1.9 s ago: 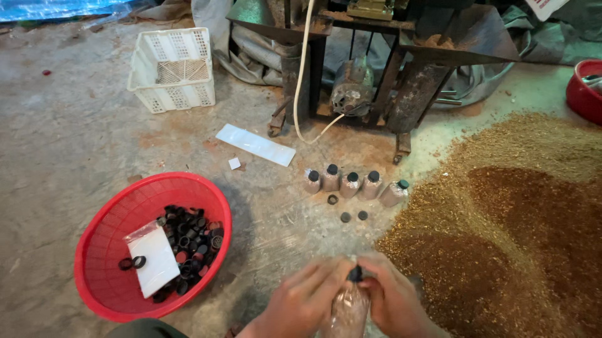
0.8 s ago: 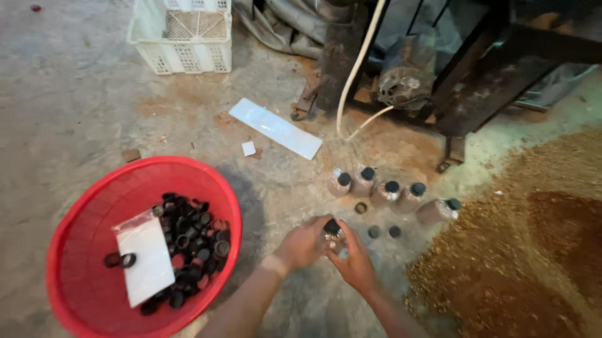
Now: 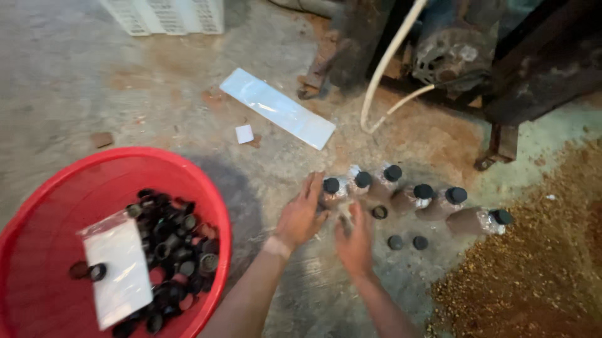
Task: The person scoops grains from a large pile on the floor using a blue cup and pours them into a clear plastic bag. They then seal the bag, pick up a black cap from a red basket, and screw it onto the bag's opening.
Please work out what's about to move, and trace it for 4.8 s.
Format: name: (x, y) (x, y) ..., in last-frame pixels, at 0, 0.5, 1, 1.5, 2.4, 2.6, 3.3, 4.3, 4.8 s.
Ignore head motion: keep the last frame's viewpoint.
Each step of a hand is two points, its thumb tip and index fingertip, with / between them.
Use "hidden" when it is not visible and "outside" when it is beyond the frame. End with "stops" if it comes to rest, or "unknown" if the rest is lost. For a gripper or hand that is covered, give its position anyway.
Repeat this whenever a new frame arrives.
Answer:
left hand: (328, 216)/(322, 173) (150, 272)/(150, 274) (148, 302)/(149, 306) (132, 302)/(133, 303) outside outside outside outside outside
right hand: (339, 221)/(355, 199) (383, 291)/(377, 277) outside/(178, 329) (199, 335)/(174, 327) outside outside outside outside outside

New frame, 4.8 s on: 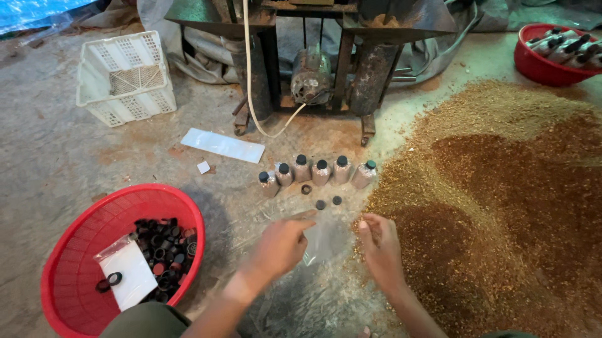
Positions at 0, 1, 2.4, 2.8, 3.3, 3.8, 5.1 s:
clear plastic bag: (325, 240) (335, 247) (468, 279) (459, 281) (416, 256) (370, 257) (370, 247)
blue plastic cup: hidden hidden outside outside (480, 310) (385, 305) (455, 239)
left hand: (299, 237)/(320, 227) (317, 259)/(323, 258) (450, 277)/(469, 267) (443, 280)/(457, 271) (401, 256)/(419, 241) (355, 259)/(362, 251) (354, 251)/(366, 236)
right hand: (363, 224)/(363, 217) (348, 256)/(344, 239) outside outside (471, 310)/(491, 306) (378, 300)/(385, 312) (433, 239)/(466, 236)

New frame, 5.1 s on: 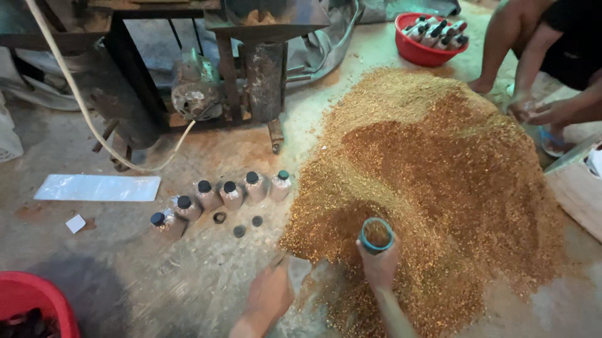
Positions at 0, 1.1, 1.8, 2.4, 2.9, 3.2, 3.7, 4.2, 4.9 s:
clear plastic bag: (297, 272) (297, 272) (301, 279) (300, 279) (305, 273) (306, 277) (307, 277) (304, 264) (314, 283)
blue plastic cup: (377, 237) (353, 240) (376, 236) (332, 259) (360, 235) (371, 232) (376, 234) (329, 260) (331, 257)
left hand: (280, 282)/(291, 260) (284, 286)/(289, 263) (283, 288)/(291, 267) (287, 291)/(291, 263) (316, 280)/(294, 255) (320, 285)/(299, 275) (312, 285)/(297, 268) (302, 265)/(298, 255) (312, 262)/(320, 258)
right hand: (358, 241)/(387, 231) (337, 244)/(363, 235) (358, 242)/(387, 228) (325, 255)/(332, 264) (343, 240)/(365, 234) (354, 238)/(383, 224) (363, 252)/(384, 229) (329, 293)/(321, 243) (344, 278)/(330, 239)

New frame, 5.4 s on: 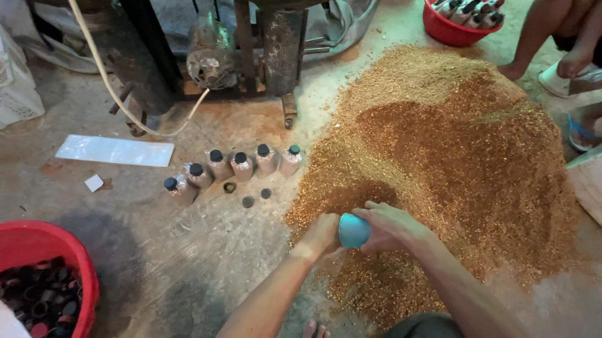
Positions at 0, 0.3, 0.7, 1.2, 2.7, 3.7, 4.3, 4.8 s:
clear plastic bag: (330, 253) (333, 257) (340, 245) (330, 219) (311, 218) (251, 251) (202, 251) (161, 222)
blue plastic cup: (354, 230) (358, 230) (366, 214) (373, 233) (323, 271) stops
left hand: (337, 235)/(343, 231) (342, 239)/(346, 235) (339, 244)/(347, 238) (322, 222)/(336, 215) (292, 222)/(299, 218) (236, 256)/(238, 260) (215, 285)/(190, 213) (184, 246)/(177, 213)
right hand: (365, 251)/(353, 215) (372, 251)/(357, 216) (370, 240)/(365, 197) (361, 240)/(381, 224) (334, 214)/(330, 216) (263, 255)/(266, 260) (226, 234)/(212, 245) (233, 218)/(232, 215)

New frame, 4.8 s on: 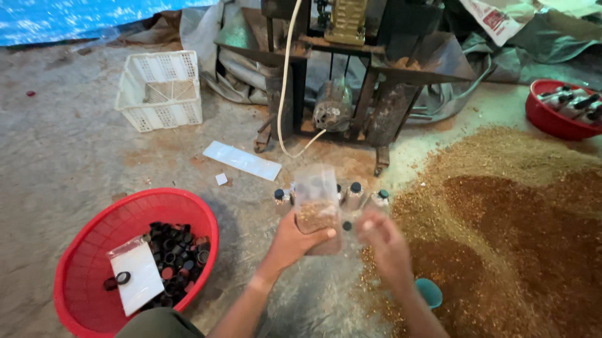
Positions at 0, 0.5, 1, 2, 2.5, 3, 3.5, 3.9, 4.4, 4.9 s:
clear plastic bag: (318, 212) (309, 205) (307, 208) (305, 202) (307, 206) (305, 207) (304, 205) (303, 204) (303, 207) (301, 197)
left hand: (333, 233)/(325, 210) (330, 214)/(306, 199) (331, 218)/(309, 198) (328, 206)/(295, 183) (326, 205)/(291, 181) (323, 205)/(289, 182) (324, 206)/(289, 177) (322, 203)/(284, 177) (322, 205)/(289, 180) (327, 203)/(285, 174)
right hand: (362, 226)/(359, 225) (358, 233)/(356, 231) (354, 236)/(357, 229) (350, 239)/(352, 225) (358, 236)/(369, 228) (349, 240)/(358, 223) (360, 230)/(357, 227) (356, 236)/(373, 227) (352, 238)/(358, 225) (344, 236)/(344, 218)

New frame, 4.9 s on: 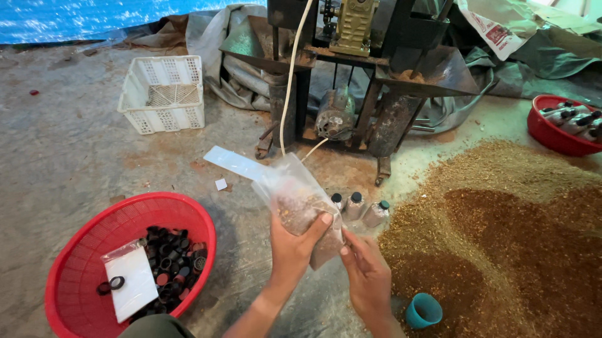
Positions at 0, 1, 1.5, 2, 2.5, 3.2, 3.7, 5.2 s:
left hand: (328, 216)/(286, 184) (320, 214)/(284, 191) (318, 211)/(286, 189) (321, 213)/(290, 191) (320, 213)/(286, 187) (322, 214)/(290, 188) (318, 210)/(293, 185) (300, 208)/(300, 186)
right hand: (344, 249)/(344, 230) (345, 247)/(349, 238) (356, 249)/(374, 246) (350, 253)/(359, 235) (340, 253)/(338, 241) (346, 251)/(349, 237) (339, 255)/(333, 234) (361, 241)/(353, 239)

